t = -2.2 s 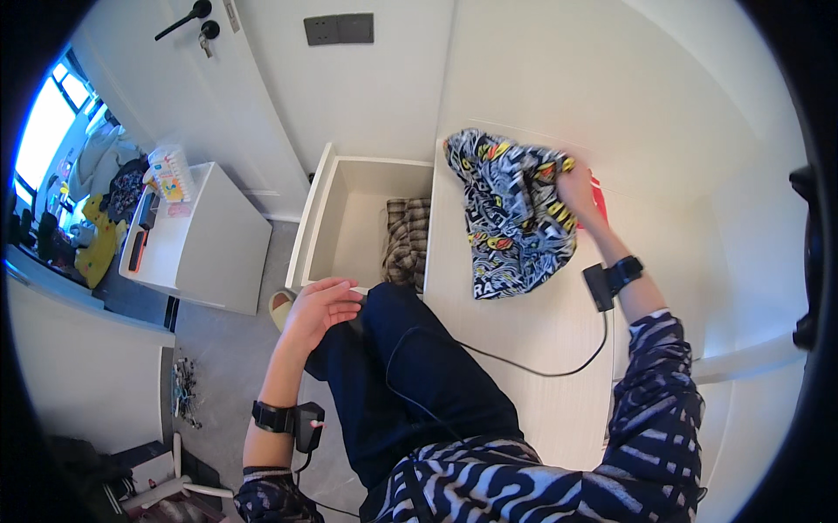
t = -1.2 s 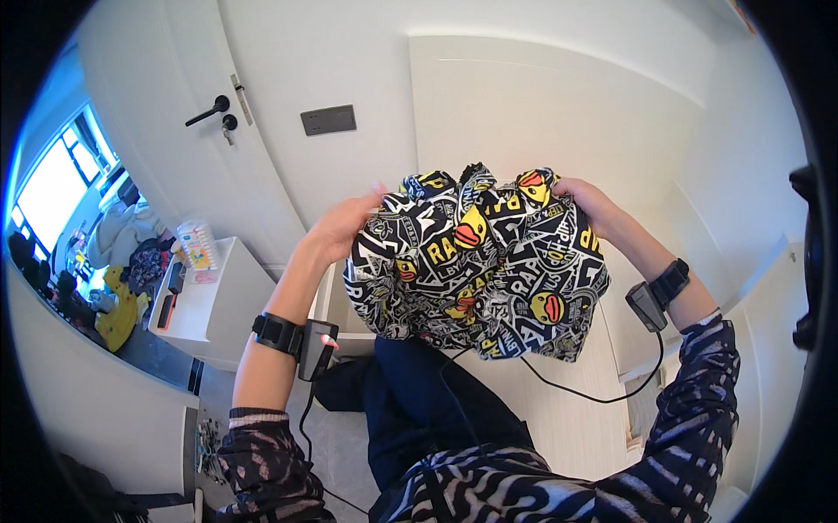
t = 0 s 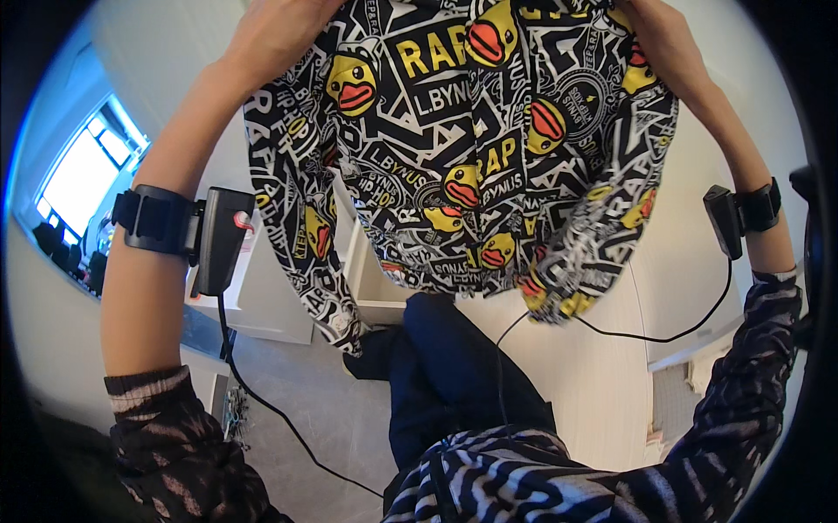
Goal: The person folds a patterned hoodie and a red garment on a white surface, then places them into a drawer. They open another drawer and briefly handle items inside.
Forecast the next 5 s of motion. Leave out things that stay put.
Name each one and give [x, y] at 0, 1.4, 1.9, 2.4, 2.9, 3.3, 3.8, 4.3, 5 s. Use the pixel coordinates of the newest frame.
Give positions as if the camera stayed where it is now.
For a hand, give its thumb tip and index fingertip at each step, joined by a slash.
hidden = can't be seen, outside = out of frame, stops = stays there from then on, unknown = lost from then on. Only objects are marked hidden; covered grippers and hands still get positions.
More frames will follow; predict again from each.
black and white duck-print hoodie: [461, 144] [365, 503] [370, 488] outside outside [353, 521] [401, 481] [402, 470] [415, 455]
left hand: outside [281, 497]/[261, 464] [231, 421]/[233, 404] [170, 406]/[185, 406] [167, 422]/[177, 423] [176, 434]/[177, 423] [200, 416]/[203, 412] [296, 489]/[295, 475] [402, 485]/[404, 487]
right hand: [615, 7]/outside outside outside outside outside outside outside outside outside

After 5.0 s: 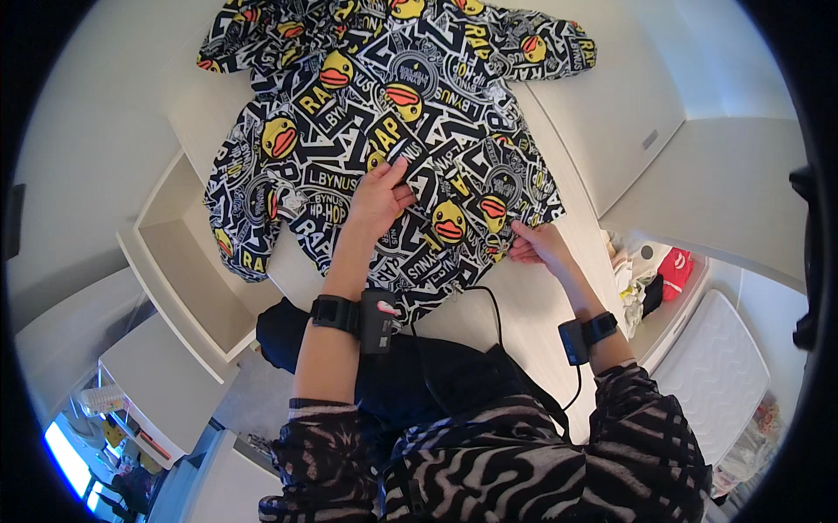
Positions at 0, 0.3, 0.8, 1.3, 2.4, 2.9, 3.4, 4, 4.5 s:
black and white duck-print hoodie: [390, 137] [388, 137] [385, 124] [383, 122] [420, 234] [387, 227] [369, 196] [363, 191] [376, 194]
left hand: [404, 158]/[407, 163] [400, 155]/[407, 158] [441, 190]/[431, 178] [435, 267]/[453, 224] [297, 252]/[277, 249] [350, 359]/[336, 345] [349, 319]/[324, 326] [328, 163]/[327, 189] [343, 132]/[342, 152]
right hand: [513, 221]/[518, 244] [514, 218]/[519, 242] [511, 205]/[515, 230] [423, 164]/[450, 153] [540, 170]/[540, 146] [499, 289]/[487, 271] [365, 133]/[385, 136] [381, 113]/[402, 105] [400, 170]/[407, 155]

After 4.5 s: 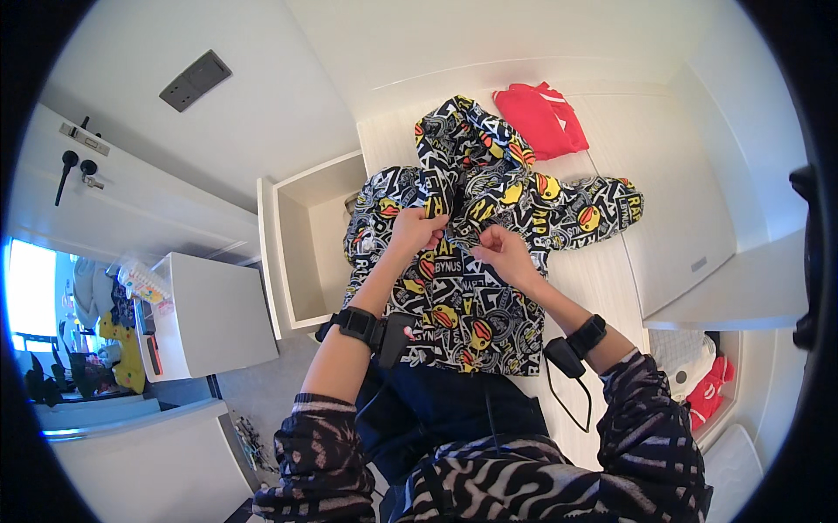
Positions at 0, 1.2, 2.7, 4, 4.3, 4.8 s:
black and white duck-print hoodie: [452, 261] [445, 249] [459, 251] [460, 216] [462, 219] [461, 244]
left hand: [446, 215]/[441, 227] [413, 345]/[423, 332] [398, 207]/[389, 213] [526, 284]/[508, 267] [513, 257]/[509, 258] [374, 253]/[373, 211]
right hand: [472, 252]/[479, 245] [484, 362]/[484, 337] [550, 261]/[525, 260] [538, 217]/[500, 220] [533, 215]/[496, 221] [528, 318]/[539, 314]

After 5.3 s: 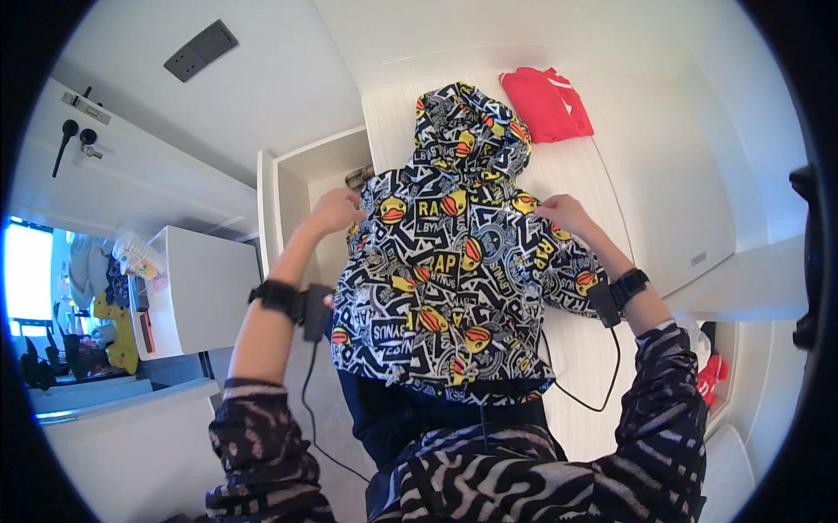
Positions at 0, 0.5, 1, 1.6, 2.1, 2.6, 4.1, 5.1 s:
black and white duck-print hoodie: [443, 272] [444, 271] [407, 258] [420, 251] [405, 255] [415, 263] [446, 256] [442, 252]
left hand: [362, 219]/[353, 205] [393, 218]/[385, 190] [236, 227]/[220, 192] [205, 191]/[181, 111] [183, 220]/[161, 139] [190, 168]/[133, 125] [243, 243]/[247, 242] [229, 218]/[231, 218]
right hand: [534, 210]/[544, 213] [516, 210]/[525, 205] [586, 104]/[592, 85] [595, 88]/[588, 34] [609, 103]/[600, 40] [614, 80]/outside [449, 356]/[445, 334] [433, 355]/[428, 340]

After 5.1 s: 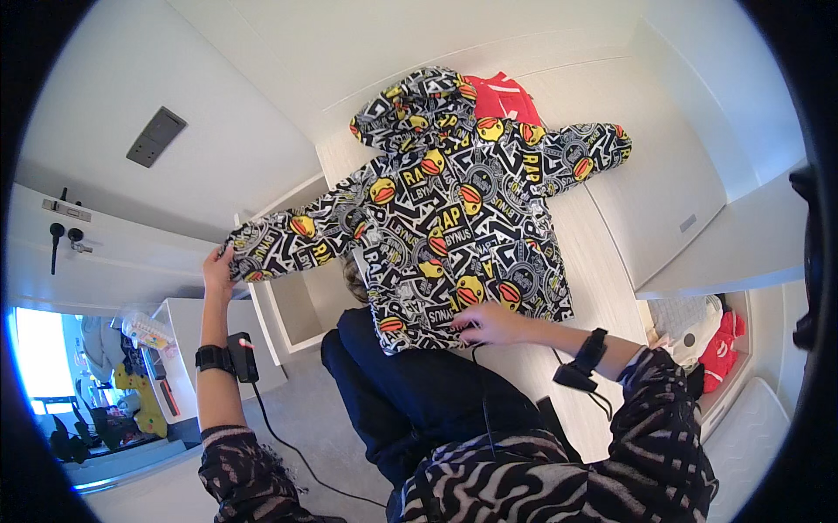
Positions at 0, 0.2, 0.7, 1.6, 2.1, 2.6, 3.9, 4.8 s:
black and white duck-print hoodie: [452, 229] [456, 231] [453, 226] [462, 255] [412, 311] [399, 277] [387, 280] [424, 276]
left hand: [228, 246]/[231, 246] [259, 275]/[256, 273] [363, 188]/[348, 166] [382, 272]/[381, 241] [211, 365]/[165, 281] [144, 350]/[73, 318] [139, 372]/[113, 369] [338, 253]/[327, 234]
right hand: [467, 336]/[459, 321] [531, 293]/[532, 282] [503, 139]/[514, 126] [521, 246]/[529, 221] [605, 175]/[574, 93] [552, 46]/outside [560, 8]/outside [450, 170]/[449, 156]

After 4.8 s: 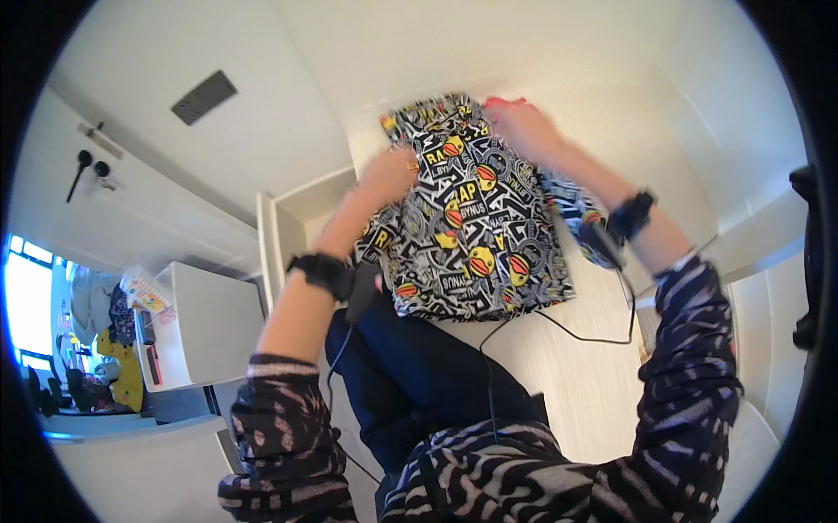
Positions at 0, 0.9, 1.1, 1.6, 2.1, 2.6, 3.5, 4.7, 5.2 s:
black and white duck-print hoodie: [469, 212] [464, 191] [458, 195] [446, 194] [447, 196] [448, 196] [444, 210] [461, 233] [464, 235]
left hand: [410, 185]/[405, 172] [393, 178]/[395, 185] [387, 183]/[390, 190] [380, 189]/[382, 200] [382, 188]/[392, 208] [383, 236]/[369, 218] [520, 241]/[517, 229] [407, 254]/[405, 244] [369, 254]/[369, 261]
right hand: [497, 134]/[497, 130] [544, 152]/[548, 144] [528, 147]/[541, 149] [507, 134]/[528, 142] [508, 136]/[528, 145] [506, 143]/[526, 148] [485, 173]/[493, 166] [566, 322]/[563, 315] [573, 240]/[567, 258]

